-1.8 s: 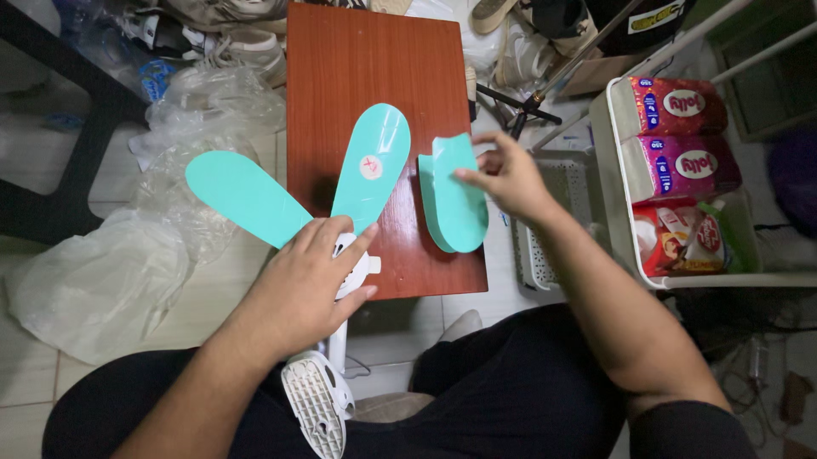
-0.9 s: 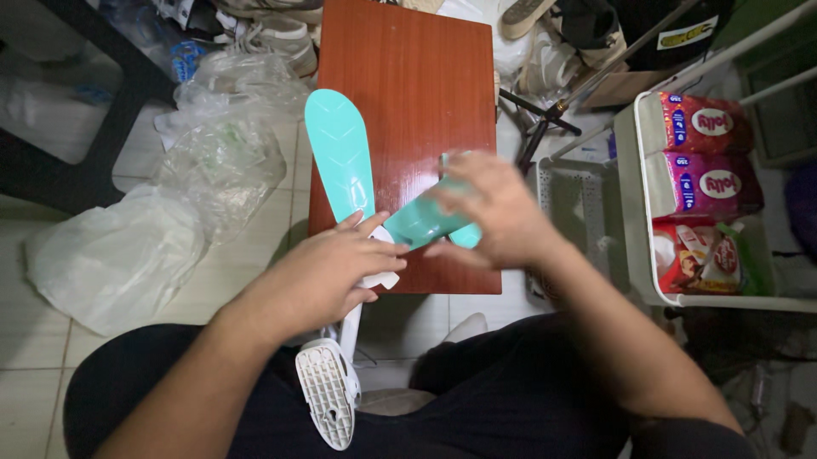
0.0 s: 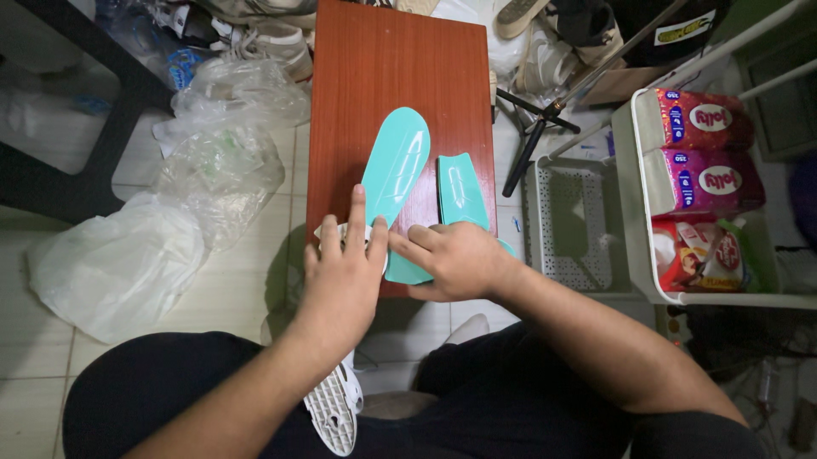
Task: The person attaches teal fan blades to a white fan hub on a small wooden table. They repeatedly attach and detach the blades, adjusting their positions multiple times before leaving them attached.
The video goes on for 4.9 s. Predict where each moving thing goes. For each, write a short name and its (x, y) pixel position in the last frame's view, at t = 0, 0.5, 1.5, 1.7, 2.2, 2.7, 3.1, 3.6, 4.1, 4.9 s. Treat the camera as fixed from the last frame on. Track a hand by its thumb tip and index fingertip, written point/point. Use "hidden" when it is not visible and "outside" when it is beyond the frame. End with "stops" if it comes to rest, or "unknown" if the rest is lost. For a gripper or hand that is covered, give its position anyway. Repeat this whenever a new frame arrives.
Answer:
white fan hub with stem and clip: (347, 249) (350, 250) (356, 255) (359, 254) (360, 255) (362, 255) (366, 257) (365, 262) (367, 258) (359, 250)
teal fan blade with round sticker: (447, 261) (441, 264) (476, 194) (500, 161) (510, 166) (506, 176) (477, 201) (465, 195) stops
plain teal fan blade: (394, 166) (402, 172) (397, 168) (400, 169) (401, 168) (403, 172) (411, 176) (431, 194) (452, 229) (447, 260)
left hand: (368, 266)/(375, 218) (368, 275)/(380, 221) (351, 275)/(374, 216) (352, 279)/(377, 214) (353, 279)/(378, 213) (358, 282)/(381, 217) (390, 284)/(387, 220) (377, 289)/(388, 210) (369, 287)/(376, 214) (359, 276)/(390, 225)
right hand: (407, 289)/(388, 233) (406, 294)/(393, 236) (478, 196)/(477, 167) (509, 180)/(502, 180) (511, 156)/(511, 135) (506, 153)/(500, 145) (471, 181)/(479, 172) (496, 159)/(505, 143) (408, 270)/(396, 224) (400, 290)/(399, 240)

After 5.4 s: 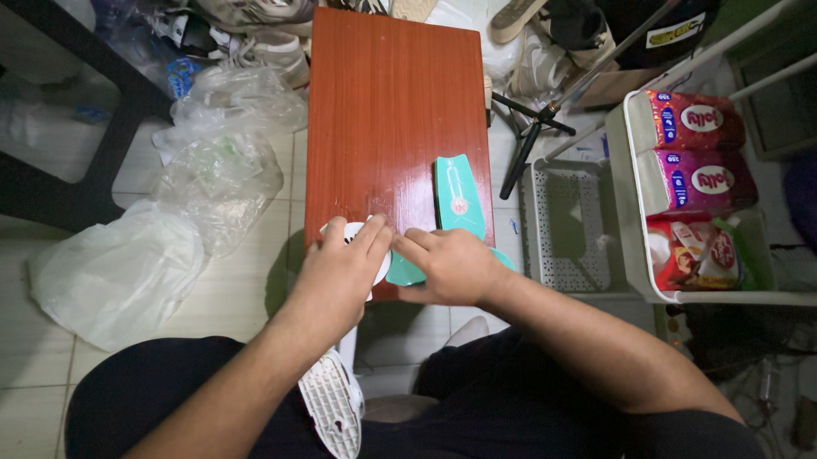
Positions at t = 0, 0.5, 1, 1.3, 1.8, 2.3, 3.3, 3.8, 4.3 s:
plain teal fan blade: (444, 265) (444, 266) (445, 268) (446, 270) (457, 249) (486, 165) (487, 184) (465, 205) (460, 203)
left hand: (353, 290)/(387, 229) (353, 282)/(387, 231) (355, 282)/(388, 230) (350, 284)/(386, 231) (348, 291)/(382, 226) (360, 289)/(379, 231) (373, 295)/(379, 231) (375, 286)/(379, 230) (382, 291)/(389, 225)
right hand: (399, 292)/(396, 240) (401, 293)/(395, 238) (402, 295)/(395, 239) (401, 295)/(395, 239) (437, 242)/(436, 172) (482, 196)/(498, 188) (491, 166)/(492, 130) (465, 194)/(474, 152) (454, 214)/(475, 170)

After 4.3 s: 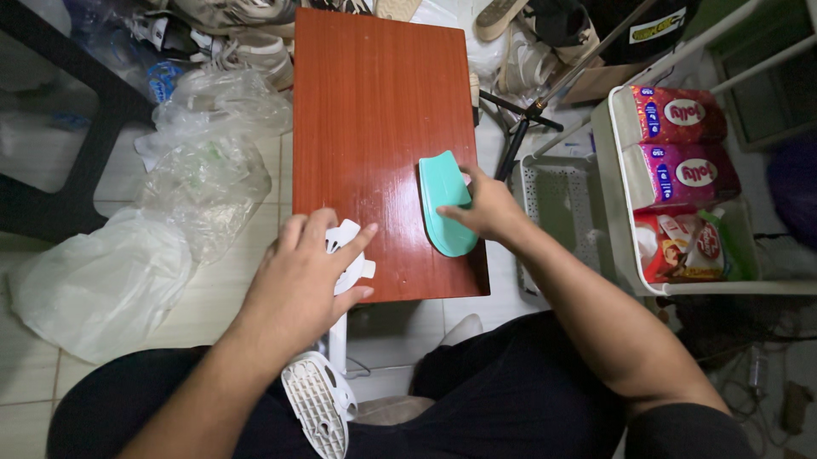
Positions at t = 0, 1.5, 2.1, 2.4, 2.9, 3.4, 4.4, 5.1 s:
white fan hub with stem and clip: (342, 260) (345, 267) (346, 267) (346, 268) (346, 266) (349, 268) (352, 269) (355, 271)
teal fan blade with round sticker: (444, 207) (427, 209) hidden hidden hidden hidden hidden hidden
plain teal fan blade: (448, 201) (431, 211) hidden hidden hidden hidden hidden hidden
plain teal fan blade: hidden (439, 198) (443, 196) (446, 197) (459, 228) (440, 232) (422, 265) (433, 272)
left hand: (369, 294)/(374, 227) (353, 306)/(355, 252) (353, 307)/(353, 251) (354, 308)/(354, 250) (355, 305)/(353, 251) (357, 305)/(365, 255) (345, 303)/(373, 263) (348, 305)/(377, 269)
right hand: (442, 213)/(462, 168) (439, 207)/(448, 171) (449, 189)/(454, 175) (448, 193)/(445, 166) (434, 258)/(451, 218) (429, 239)/(423, 233) (412, 280)/(416, 261) (402, 280)/(407, 262)

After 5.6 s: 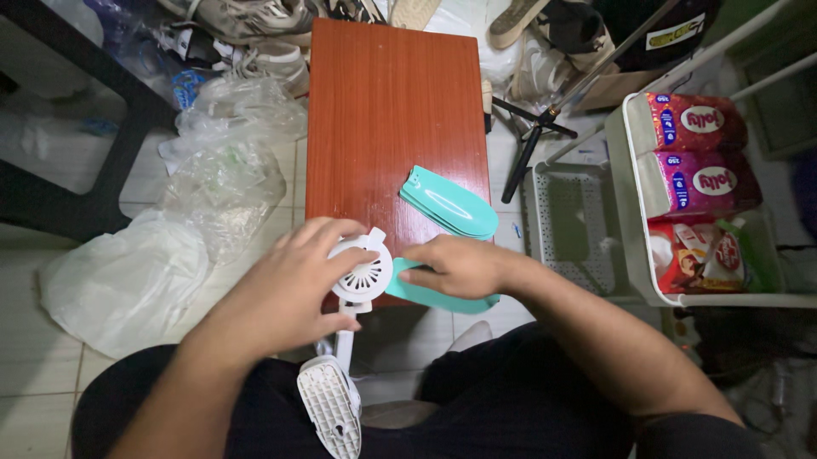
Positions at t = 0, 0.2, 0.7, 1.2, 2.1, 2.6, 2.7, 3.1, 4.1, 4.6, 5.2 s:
plain teal fan blade: (449, 203) (449, 203) (439, 199) (443, 204) (446, 205) (487, 193) (471, 204) (439, 243) (437, 267) (437, 272) (440, 278)
plain teal fan blade: (442, 286) (435, 302) (408, 343) (386, 362) stops
left hand: (360, 328)/(377, 255) (364, 319)/(373, 248) (354, 304)/(378, 263) (339, 303)/(380, 273) (352, 314)/(377, 271) (352, 315)/(375, 274) (349, 320)/(375, 275) (350, 320)/(374, 257) (353, 310)/(374, 261) (354, 312)/(373, 262) (356, 316)/(377, 268)
right hand: (401, 280)/(405, 277) (402, 281)/(413, 292) (439, 225)/(447, 178) (442, 205)/(449, 187) (466, 204)/(477, 197) (499, 181)/(446, 154) (473, 197)/(437, 184) (434, 252)/(438, 234) (427, 281)/(433, 262) (422, 283)/(431, 266) (415, 286)/(424, 272)

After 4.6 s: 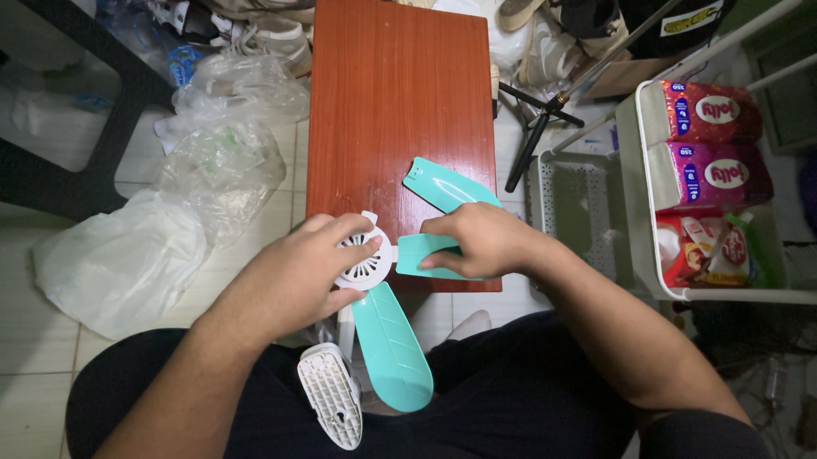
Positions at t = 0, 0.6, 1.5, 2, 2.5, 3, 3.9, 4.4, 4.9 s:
teal fan blade with round sticker: hidden hidden (455, 190) (447, 189) (455, 185) (493, 164) (453, 223) (450, 269) (448, 269)
plain teal fan blade: (444, 258) (446, 265) (438, 298) (409, 335) (389, 349) (357, 361) (336, 364) (376, 358) (379, 357)
plain teal fan blade: (392, 348) (387, 352) (336, 361) (283, 362) (246, 329) (208, 294) (218, 277) (211, 316) (211, 320)
left hand: (358, 296)/(378, 246) (360, 301)/(382, 253) (375, 305)/(378, 238) (365, 291)/(389, 249) (361, 294)/(390, 258) (354, 298)/(383, 266) (355, 301)/(378, 251) (368, 307)/(379, 247) (370, 308)/(380, 248)
right hand: (428, 269)/(437, 252) (420, 271)/(430, 258) (413, 282)/(409, 283) (442, 216)/(450, 164) (450, 193)/(459, 176) (484, 193)/(476, 160) (455, 222)/(453, 187) (444, 268)/(445, 261) (439, 271)/(438, 261)

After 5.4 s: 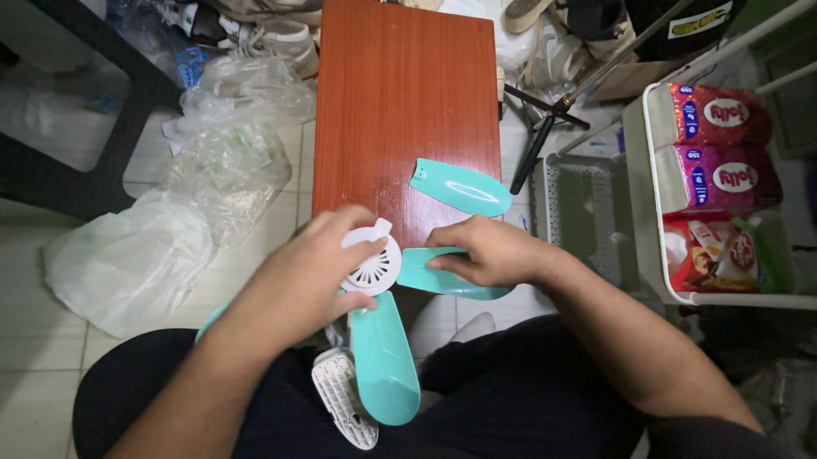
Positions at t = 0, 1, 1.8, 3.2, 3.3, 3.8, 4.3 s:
teal fan blade with round sticker: (453, 273) (455, 300) (406, 352) (364, 364) (364, 365) (348, 365) (315, 357)
plain teal fan blade: (461, 187) (461, 187) (454, 181) (473, 201) (466, 203) (461, 208) (459, 250)
plain teal fan blade: (383, 357) (360, 368) (282, 368) (230, 301) (230, 302) (230, 281) (245, 233)
plain teal fan blade: (213, 320) (224, 294) (266, 199) (295, 170) (293, 171) (320, 160) (363, 155)
left hand: (370, 315)/(381, 247) (358, 310)/(371, 218) (374, 306)/(397, 246) (359, 312)/(398, 251) (360, 312)/(397, 251) (364, 309)/(391, 254) (357, 296)/(396, 259)
right hand: (436, 269)/(433, 262) (430, 285)/(438, 284) (460, 208)/(466, 165) (463, 212)/(454, 191) (457, 217)/(456, 164) (467, 233)/(430, 194) (446, 252)/(451, 241)

